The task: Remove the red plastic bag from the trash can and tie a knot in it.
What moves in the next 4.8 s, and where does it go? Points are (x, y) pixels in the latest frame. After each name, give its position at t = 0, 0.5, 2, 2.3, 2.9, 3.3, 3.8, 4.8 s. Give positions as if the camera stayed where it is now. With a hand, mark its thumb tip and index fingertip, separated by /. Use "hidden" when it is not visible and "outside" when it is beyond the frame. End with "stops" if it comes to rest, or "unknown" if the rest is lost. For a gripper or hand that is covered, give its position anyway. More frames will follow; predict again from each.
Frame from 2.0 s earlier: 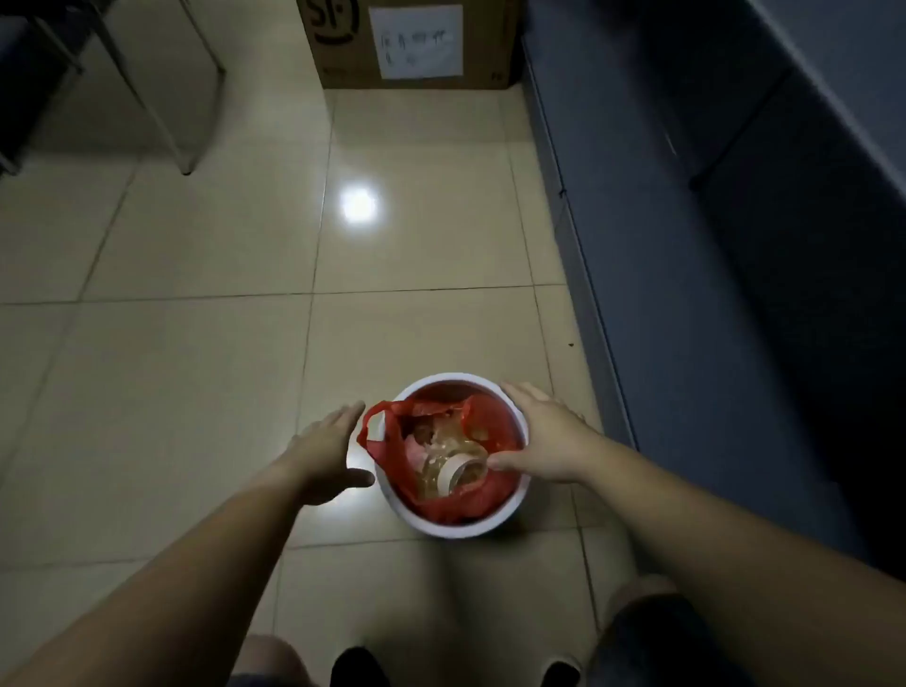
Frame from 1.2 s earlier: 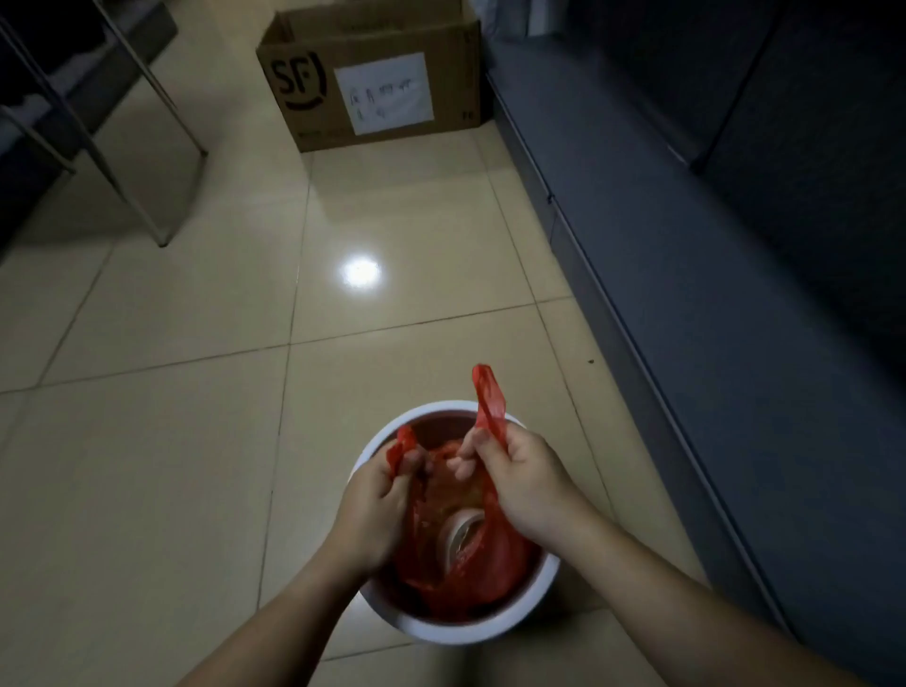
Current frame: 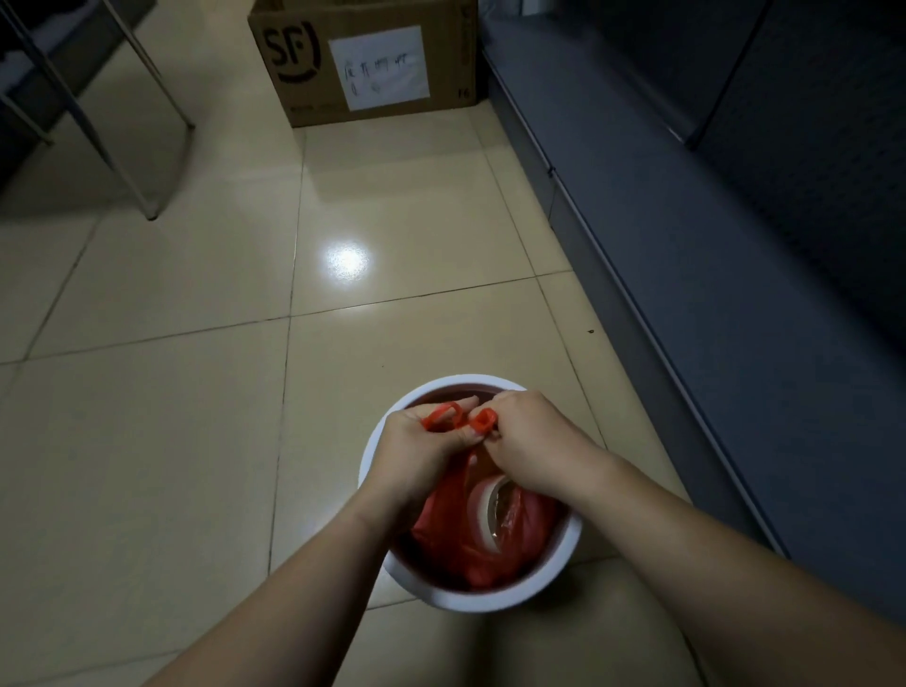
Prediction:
filled red plastic bag: (481, 510) (473, 502) (479, 490) (488, 487) (499, 487) (501, 488) (497, 498) (476, 481)
left hand: (490, 423)/(488, 403) (477, 421)/(473, 421) (422, 419)/(413, 438) (413, 438)/(409, 449) (413, 442)/(415, 447) (468, 418)/(482, 419) (495, 427)/(493, 425) (421, 527)/(406, 400)
right hand: (485, 435)/(491, 450) (492, 429)/(463, 388) (527, 448)/(525, 450) (557, 461)/(553, 463) (575, 464)/(571, 467) (509, 416)/(504, 400) (502, 457)/(481, 427) (489, 450)/(486, 459)

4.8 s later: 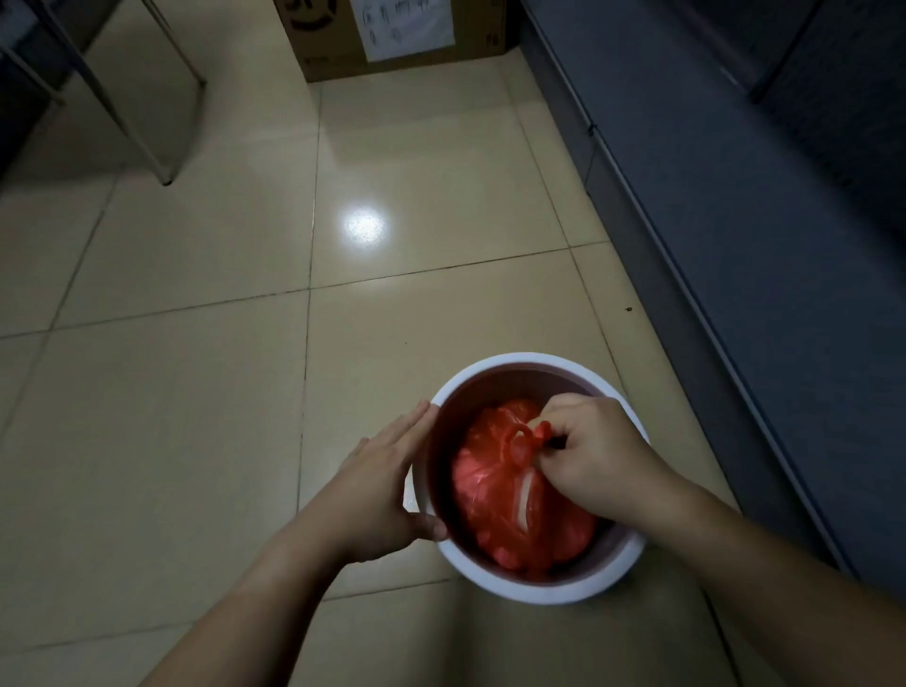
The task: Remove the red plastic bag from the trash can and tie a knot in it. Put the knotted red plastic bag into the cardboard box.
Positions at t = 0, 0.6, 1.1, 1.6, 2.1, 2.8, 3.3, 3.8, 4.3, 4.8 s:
filled red plastic bag: (518, 489) (510, 101) hidden hidden hidden hidden hidden outside outside outside
left hand: (453, 529)/(437, 392) (434, 406)/(395, 196) unknown
right hand: (529, 451)/(527, 462) (578, 61)/(506, 17) unknown

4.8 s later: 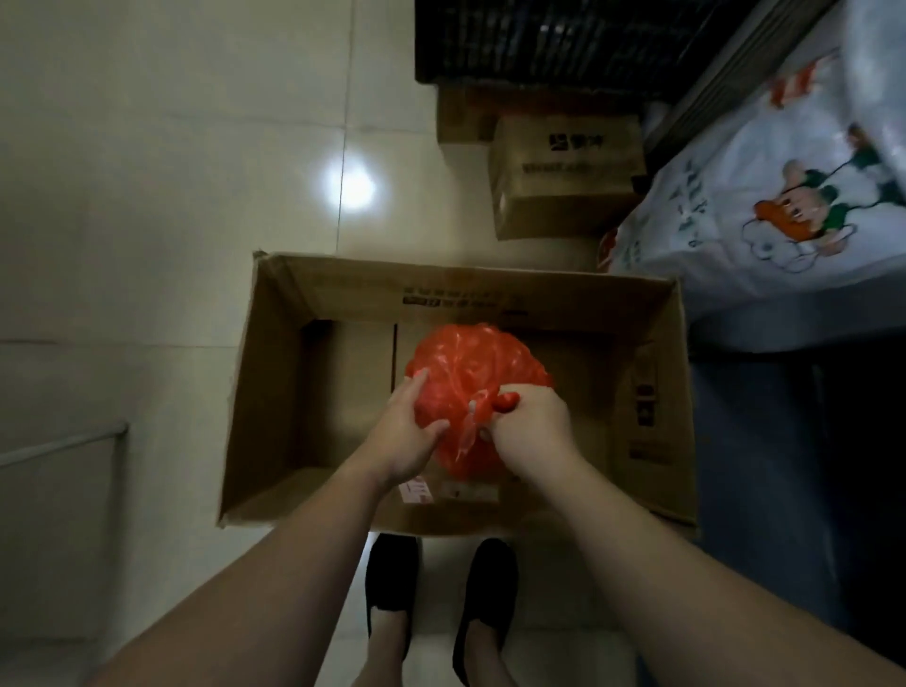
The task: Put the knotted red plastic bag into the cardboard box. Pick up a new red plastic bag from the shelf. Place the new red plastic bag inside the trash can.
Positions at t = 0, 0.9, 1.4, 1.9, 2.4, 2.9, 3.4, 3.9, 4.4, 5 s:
filled red plastic bag: (471, 390) (459, 404) (699, 542) hidden hidden hidden hidden hidden hidden hidden
left hand: (449, 416)/(425, 363) (442, 417)/(434, 398) (815, 457)/(778, 389) unknown
right hand: (482, 395)/(475, 399) (470, 421)/(468, 413) outside/(902, 512) unknown

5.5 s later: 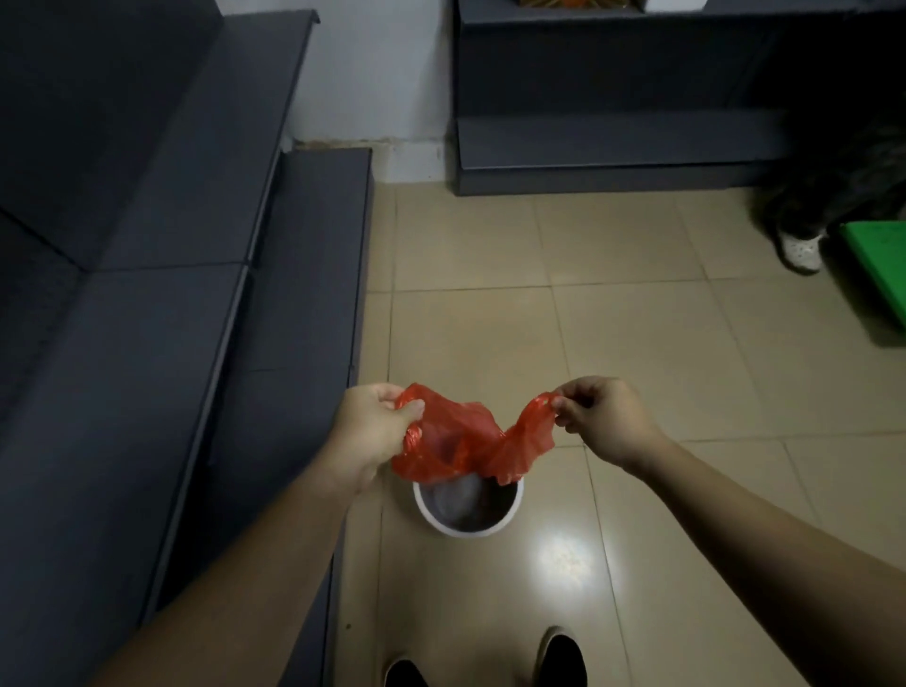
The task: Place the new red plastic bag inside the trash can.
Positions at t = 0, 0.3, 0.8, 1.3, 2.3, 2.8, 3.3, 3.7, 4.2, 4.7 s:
empty red plastic bag: (470, 441) (466, 462) (473, 455) (473, 456) (472, 450) (479, 451) (474, 473) (476, 486) stops
left hand: (420, 402)/(416, 397) (418, 438)/(415, 435) (437, 440)/(435, 438) (427, 459)/(413, 438) (429, 488)/(427, 486) (454, 494)/(452, 477) (428, 545)/(434, 537) (423, 546)/(432, 543) (431, 546)/(430, 527) (426, 493)/(424, 480)
right hand: (557, 398)/(553, 408) (533, 433)/(529, 438) (511, 442)/(506, 445) (514, 454)/(509, 447) (520, 479)/(521, 461) (511, 491)/(518, 490) (517, 534)/(514, 533) (513, 538)/(510, 538) (515, 538)/(514, 529) (515, 496)/(513, 485)

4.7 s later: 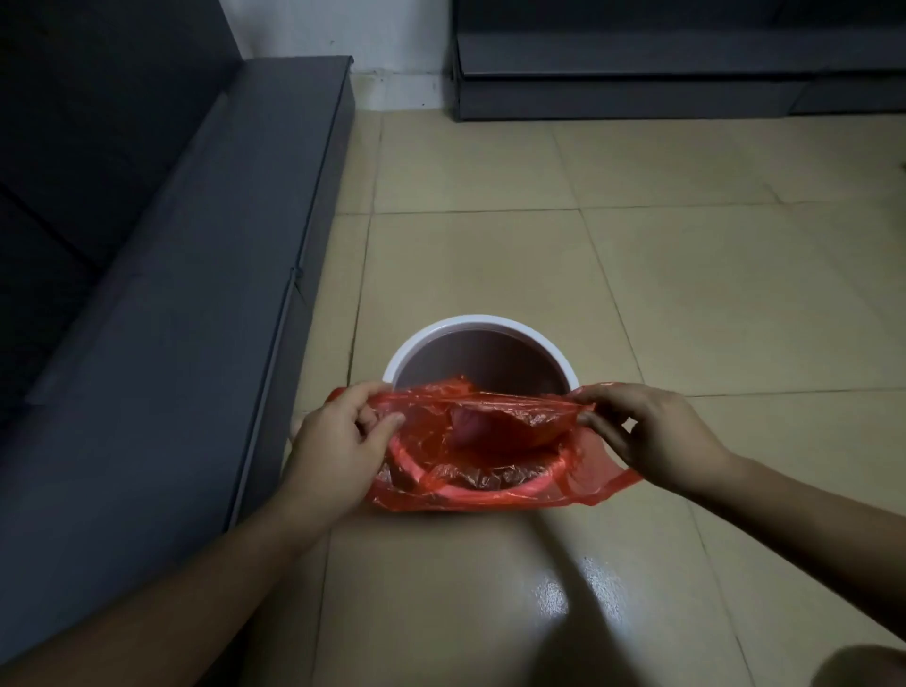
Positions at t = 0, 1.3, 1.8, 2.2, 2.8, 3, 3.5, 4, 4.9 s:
empty red plastic bag: (484, 448) (490, 393) (482, 380) (476, 386) (481, 389) (480, 392) (478, 412) (478, 419) (478, 421)
left hand: (399, 412)/(397, 387) (415, 323)/(408, 290) (400, 303)/(393, 318) (407, 344)/(404, 356) (405, 426)/(404, 399) (395, 445)/(390, 439) (395, 502)/(396, 493) (389, 511)/(393, 502) (376, 434)/(385, 437)
right hand: (581, 419)/(574, 400) (555, 340)/(558, 331) (539, 308)/(544, 316) (538, 342)/(540, 348) (567, 403)/(568, 386) (576, 424)/(583, 415) (578, 477)/(578, 478) (576, 487)/(583, 494) (585, 424)/(590, 446)

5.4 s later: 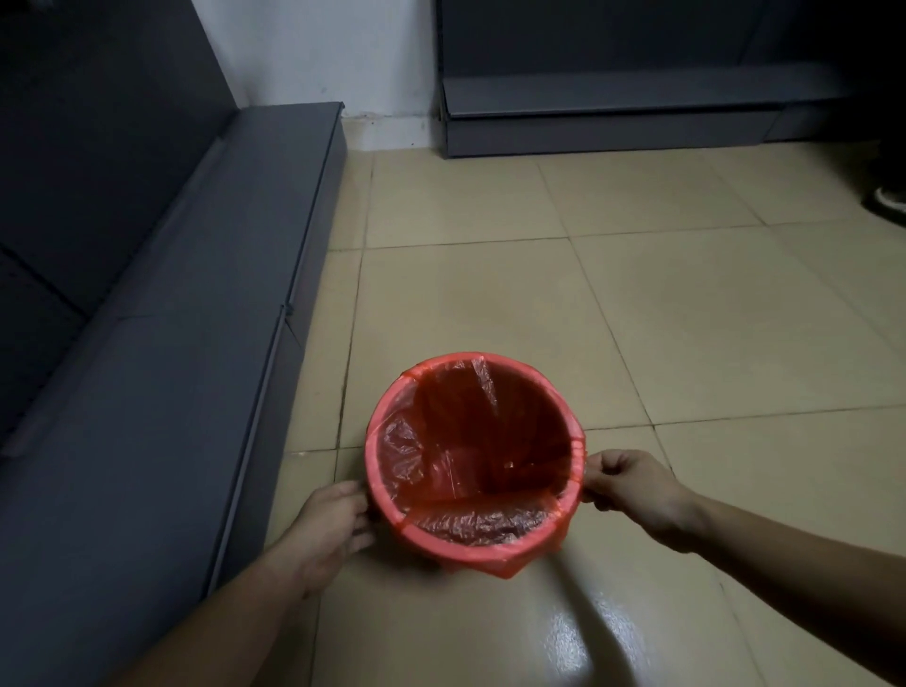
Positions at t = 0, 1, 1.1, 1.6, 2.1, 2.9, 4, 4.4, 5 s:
left hand: (372, 495)/(388, 491) (366, 442)/(373, 444) (357, 422)/(360, 420) (420, 365)/(414, 375) (418, 367)/(415, 388) (370, 432)/(378, 445) (414, 555)/(408, 576) (421, 563)/(411, 580) (344, 484)/(349, 489)
right hand: (574, 475)/(582, 491) (572, 422)/(566, 438) (582, 394)/(575, 401) (528, 360)/(541, 378) (527, 379)/(531, 398) (573, 420)/(571, 440) (553, 546)/(575, 574) (551, 557)/(572, 580) (585, 468)/(601, 501)

